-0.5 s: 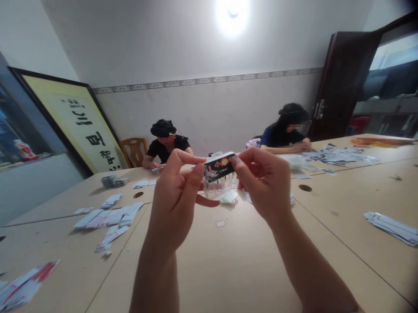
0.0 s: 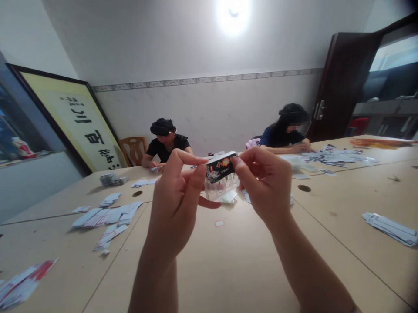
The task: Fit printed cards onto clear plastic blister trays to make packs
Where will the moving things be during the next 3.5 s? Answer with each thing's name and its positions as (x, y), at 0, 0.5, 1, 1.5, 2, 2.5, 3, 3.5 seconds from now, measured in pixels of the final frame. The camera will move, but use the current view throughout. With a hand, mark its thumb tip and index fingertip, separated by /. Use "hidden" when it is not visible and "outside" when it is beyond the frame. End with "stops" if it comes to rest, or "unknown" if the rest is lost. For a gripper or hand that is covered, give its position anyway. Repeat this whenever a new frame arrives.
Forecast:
left hand: (211, 166)/(205, 169) (210, 166)/(204, 169) (209, 166)/(203, 169) (211, 171)/(205, 172) (209, 173)/(204, 174) (203, 165)/(198, 171) (221, 164)/(203, 167) (219, 161)/(200, 167)
right hand: (233, 160)/(240, 174) (234, 159)/(239, 174) (235, 160)/(239, 175) (236, 161)/(238, 175) (234, 161)/(236, 174) (233, 161)/(232, 162) (225, 159)/(231, 169) (224, 159)/(226, 169)

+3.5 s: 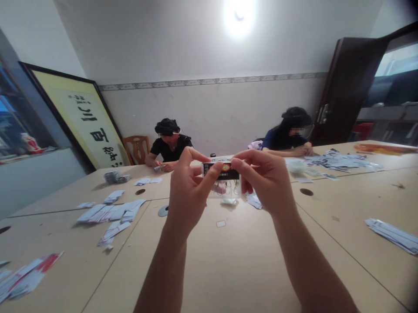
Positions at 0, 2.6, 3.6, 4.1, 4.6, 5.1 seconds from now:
clear plastic blister box: (224, 181) (182, 195) stops
black printed label card: (222, 170) (183, 192) stops
black printed label card: hidden (179, 224) (195, 202) (218, 205) (221, 200) (221, 205)
white label backing paper: hidden hidden (195, 202) (218, 206) (222, 201) (221, 206)
left hand: (226, 161)/(206, 167) (134, 171)/(129, 166) (170, 154)/(170, 149) (228, 178)/(228, 179) (227, 209)/(225, 205) (223, 211)/(222, 203)
right hand: (230, 159)/(231, 169) (188, 215)/(181, 213) (197, 201)/(199, 200) (223, 199)/(225, 195) (226, 199)/(225, 199) (221, 204)/(220, 206)

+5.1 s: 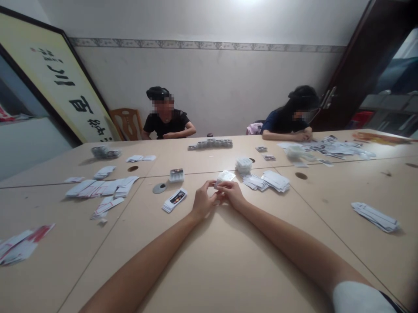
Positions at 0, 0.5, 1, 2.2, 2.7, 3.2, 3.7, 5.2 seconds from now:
left hand: (218, 192)/(218, 183) (215, 184)/(213, 184) (213, 183)/(210, 181) (207, 179)/(203, 176) (213, 182)/(210, 180) (213, 183)/(217, 183) (217, 187)/(222, 186) (219, 189)/(223, 188)
right hand: (217, 184)/(216, 186) (217, 184)/(216, 186) (220, 181)/(219, 182) (227, 177)/(227, 177) (226, 176)/(224, 179) (226, 177)/(226, 176) (223, 178)/(222, 178) (223, 180)/(222, 179)

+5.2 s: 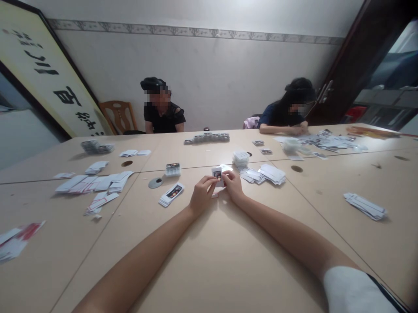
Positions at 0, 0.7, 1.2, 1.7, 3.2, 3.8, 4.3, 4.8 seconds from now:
black printed label card: (217, 176) (216, 177) (215, 178) (215, 177) (208, 176) stops
left hand: (216, 182)/(220, 182) (212, 177)/(211, 177) (210, 175)/(209, 175) (208, 175)/(207, 174) (202, 173)/(201, 172) stops

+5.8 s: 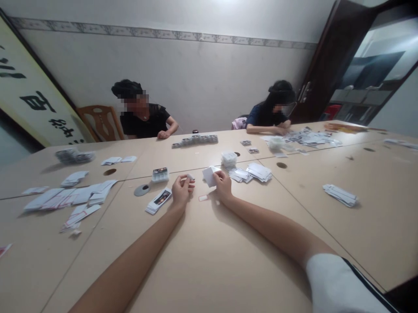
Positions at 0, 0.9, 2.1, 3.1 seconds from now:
black printed label card: (190, 179) (201, 180) (196, 182) (245, 118)
white label backing paper: (209, 177) (255, 168) (238, 178) (238, 178)
left hand: (190, 176)/(189, 175) (201, 182)/(203, 183) (201, 185)/(195, 179) (200, 182)/(198, 179)
right hand: (212, 172)/(213, 171) (258, 161)/(261, 159) (200, 179)/(202, 177) (235, 132)/(240, 124)

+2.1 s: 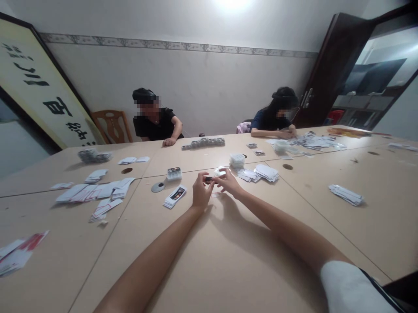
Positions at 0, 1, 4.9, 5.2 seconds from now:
black printed label card: (210, 179) (256, 120) (231, 89) (234, 90)
clear plastic blister box: (221, 171) (221, 171) (221, 144) (221, 145)
right hand: (214, 176)/(214, 174) (247, 132)/(252, 126) (214, 157)/(227, 76) (215, 159)/(229, 78)

